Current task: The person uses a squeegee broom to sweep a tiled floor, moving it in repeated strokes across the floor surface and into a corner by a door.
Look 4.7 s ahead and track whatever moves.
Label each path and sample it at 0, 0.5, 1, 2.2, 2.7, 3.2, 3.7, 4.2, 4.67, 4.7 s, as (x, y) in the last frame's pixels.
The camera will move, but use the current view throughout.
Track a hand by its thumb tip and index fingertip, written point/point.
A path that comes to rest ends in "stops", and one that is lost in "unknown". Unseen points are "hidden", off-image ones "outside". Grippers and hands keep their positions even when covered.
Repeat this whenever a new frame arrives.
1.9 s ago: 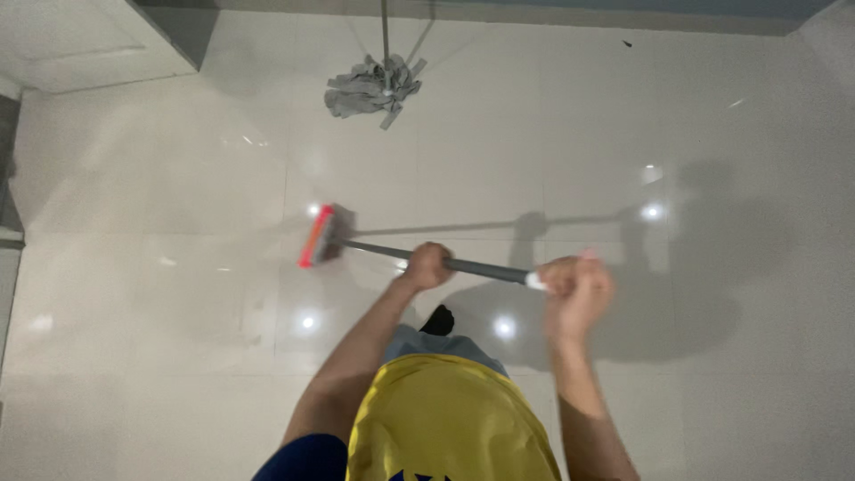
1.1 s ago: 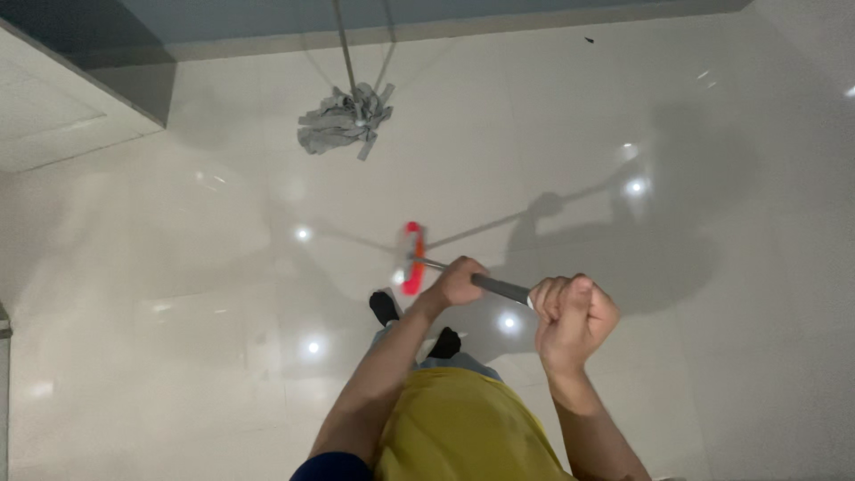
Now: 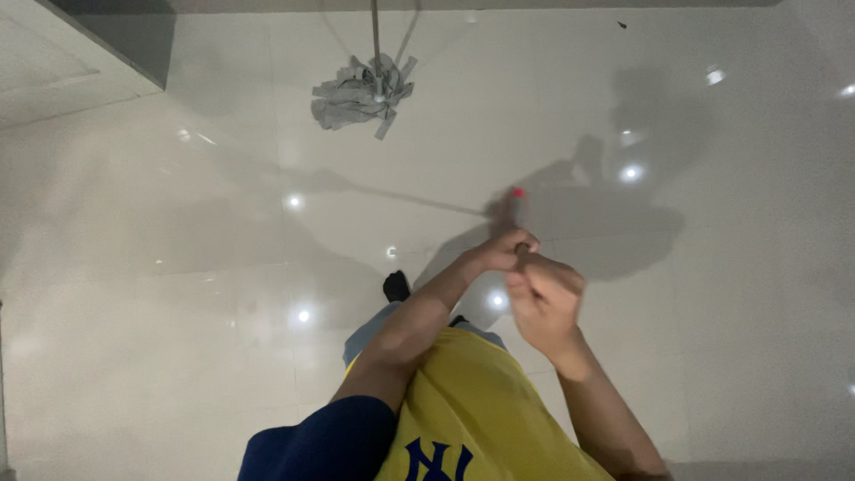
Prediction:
broom with red bristles and grey handle: (517, 223) (345, 216) (425, 203) (406, 112) (485, 47) (367, 100) (426, 102) (384, 90) (193, 111) (186, 112)
left hand: (533, 260)/(528, 255) (399, 238)/(394, 238) (489, 219)/(487, 222) (460, 134)/(459, 136) (530, 93)/(513, 100) (421, 130)/(417, 132) (494, 119)/(487, 127) (447, 139)/(439, 143) (289, 144)/(291, 141) (282, 143)/(285, 142)
right hand: (523, 274)/(532, 294) (489, 232)/(478, 262) (624, 202)/(604, 247) (614, 22)/(599, 64) (527, 19)/(538, 52) (519, 16)/(517, 59) outside/(643, 10) (421, 33)/(435, 83) (274, 34)/(288, 86) (269, 39)/(284, 88)

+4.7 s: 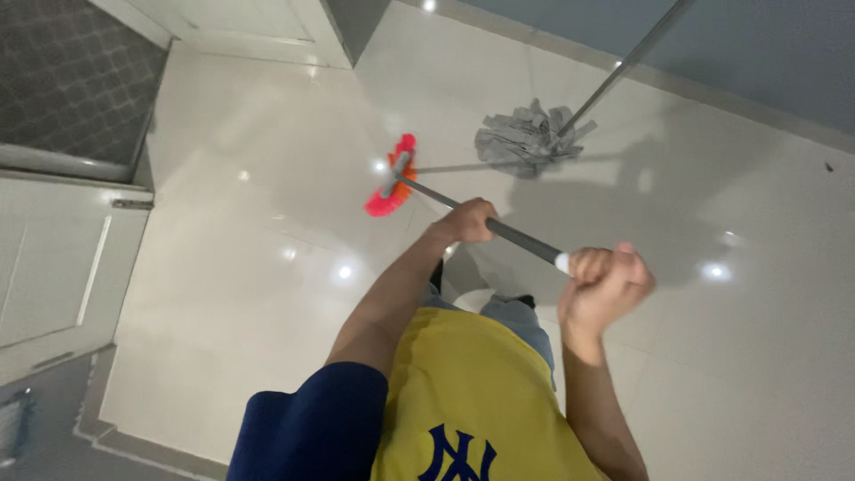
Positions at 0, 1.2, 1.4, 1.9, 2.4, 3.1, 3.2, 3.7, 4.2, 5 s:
broom with red bristles and grey handle: (448, 202) (449, 196) (404, 181) (479, 93) (390, 58) outside outside outside (284, 29) outside
left hand: (494, 231)/(494, 228) (495, 231)/(496, 231) (454, 212)/(458, 207) (546, 123)/(538, 128) (448, 92)/(444, 94) outside/(556, 2) outside outside (358, 66)/(358, 66) (469, 59)/(460, 60)
right hand: (628, 246)/(607, 284) (626, 251)/(603, 291) (565, 224)/(547, 259) (692, 7)/(659, 74) outside/(539, 6) outside outside outside outside outside

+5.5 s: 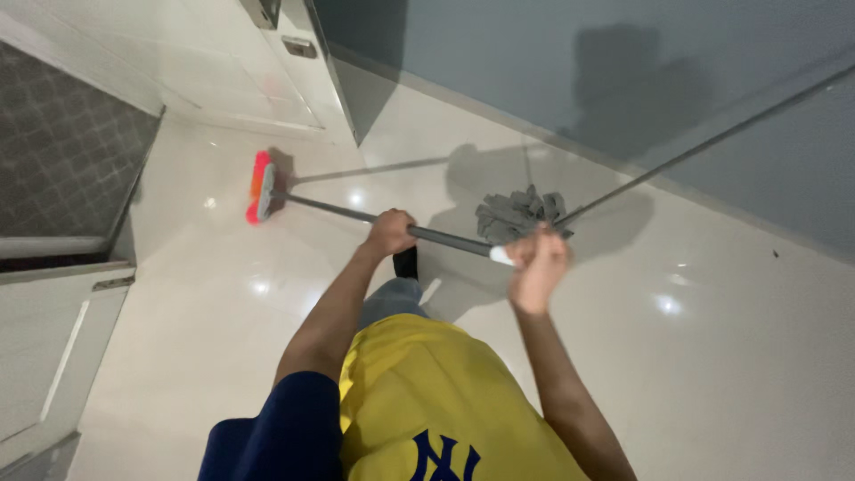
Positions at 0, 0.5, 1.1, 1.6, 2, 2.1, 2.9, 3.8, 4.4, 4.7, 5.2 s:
broom with red bristles and grey handle: (365, 216) (525, 325) (434, 354) (476, 382) (523, 401) (481, 401) (405, 428) (327, 417) outside outside outside
left hand: (413, 236)/(415, 231) (563, 341)/(555, 336) (472, 365)/(460, 363) (514, 384)/(506, 383) (531, 418)/(520, 405) (513, 417)/(497, 407) (449, 426)/(445, 427) (375, 430)/(377, 418) outside outside (375, 472)/(378, 464)
right hand: (547, 228)/(537, 246) (645, 430)/(624, 432) (585, 451)/(566, 471) outside outside outside outside outside outside outside outside

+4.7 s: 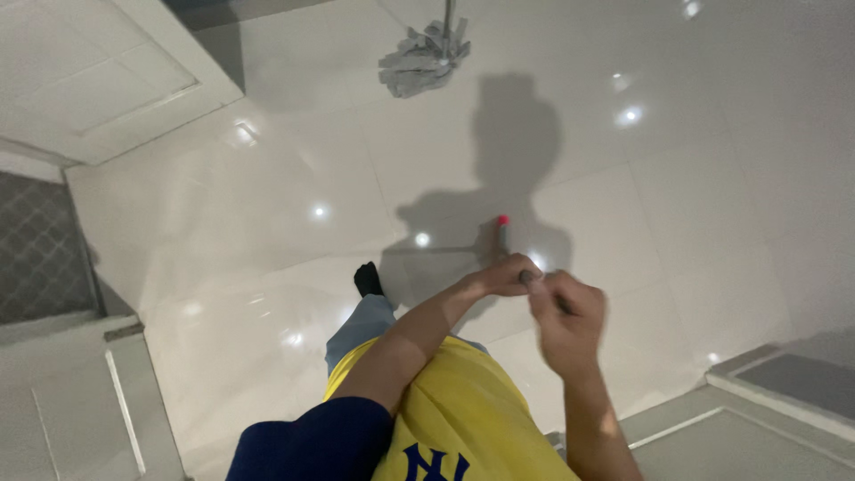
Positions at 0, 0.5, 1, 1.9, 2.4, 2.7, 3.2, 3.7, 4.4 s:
broom with red bristles and grey handle: (505, 249) (368, 247) (475, 287) (288, 311) (394, 392) (412, 410) (322, 366) outside outside
left hand: (534, 289)/(528, 284) (410, 262)/(410, 259) (528, 294)/(518, 296) (345, 322)/(347, 321) (448, 415)/(430, 412) (446, 438)/(438, 433) (354, 389)/(353, 386) outside outside
right hand: (545, 283)/(542, 298) (503, 266)/(497, 280) (712, 343)/(694, 378) (419, 367)/(415, 397) outside outside outside outside outside

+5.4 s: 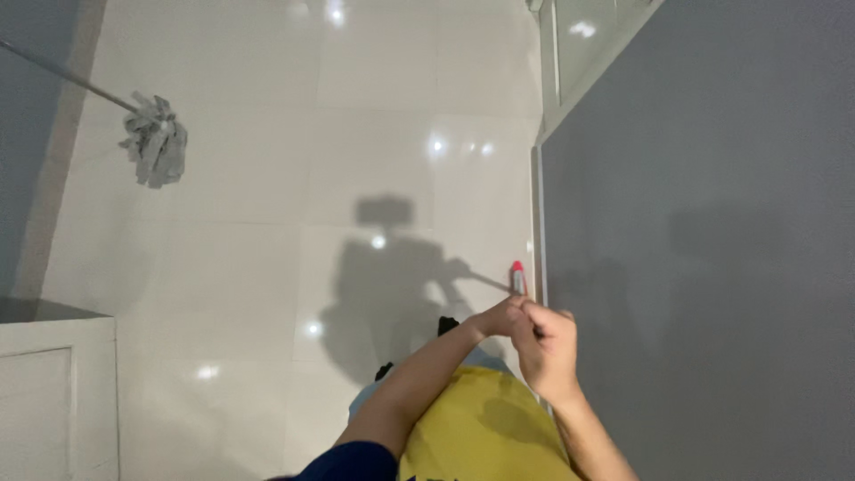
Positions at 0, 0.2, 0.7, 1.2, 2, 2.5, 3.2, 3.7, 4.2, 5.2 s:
broom with red bristles and grey handle: (520, 290) (464, 302) (341, 330) (477, 338) (327, 377) (461, 407) (432, 448) (342, 468) (300, 479) outside
left hand: (540, 329)/(533, 329) (505, 334)/(496, 335) (401, 337)/(395, 340) (525, 367)/(515, 361) (384, 374)/(382, 371) (527, 403)/(515, 409) (506, 426)/(496, 426) (411, 423)/(409, 424) (380, 415)/(376, 414) (257, 453)/(260, 457)
right hand: (518, 309)/(517, 334) (545, 331)/(548, 371) (489, 319)/(487, 345) (523, 407)/(513, 424) (459, 369)/(452, 395) outside outside (450, 456)/outside (429, 431)/(442, 456) (186, 463)/outside

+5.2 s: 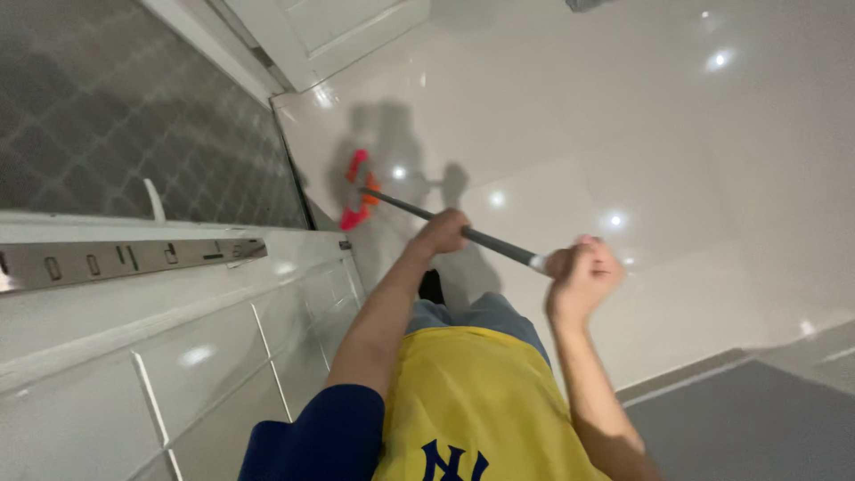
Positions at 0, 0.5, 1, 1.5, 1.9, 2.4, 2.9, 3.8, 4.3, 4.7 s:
broom with red bristles and grey handle: (423, 214) (464, 181) (506, 114) (404, 123) (505, 41) (440, 26) (345, 64) outside (276, 19) outside
left hand: (463, 239)/(459, 242) (529, 203)/(522, 204) (552, 162)/(538, 161) (443, 148)/(440, 150) (557, 90)/(550, 92) (503, 78)/(490, 80) (402, 97)/(402, 101) (470, 17)/(463, 26) (353, 52)/(349, 61) (391, 26)/(388, 32)
right hand: (588, 238)/(575, 265) (770, 157)/(720, 211) (664, 71)/(660, 123) (557, 62)/(554, 89) outside outside outside outside outside outside

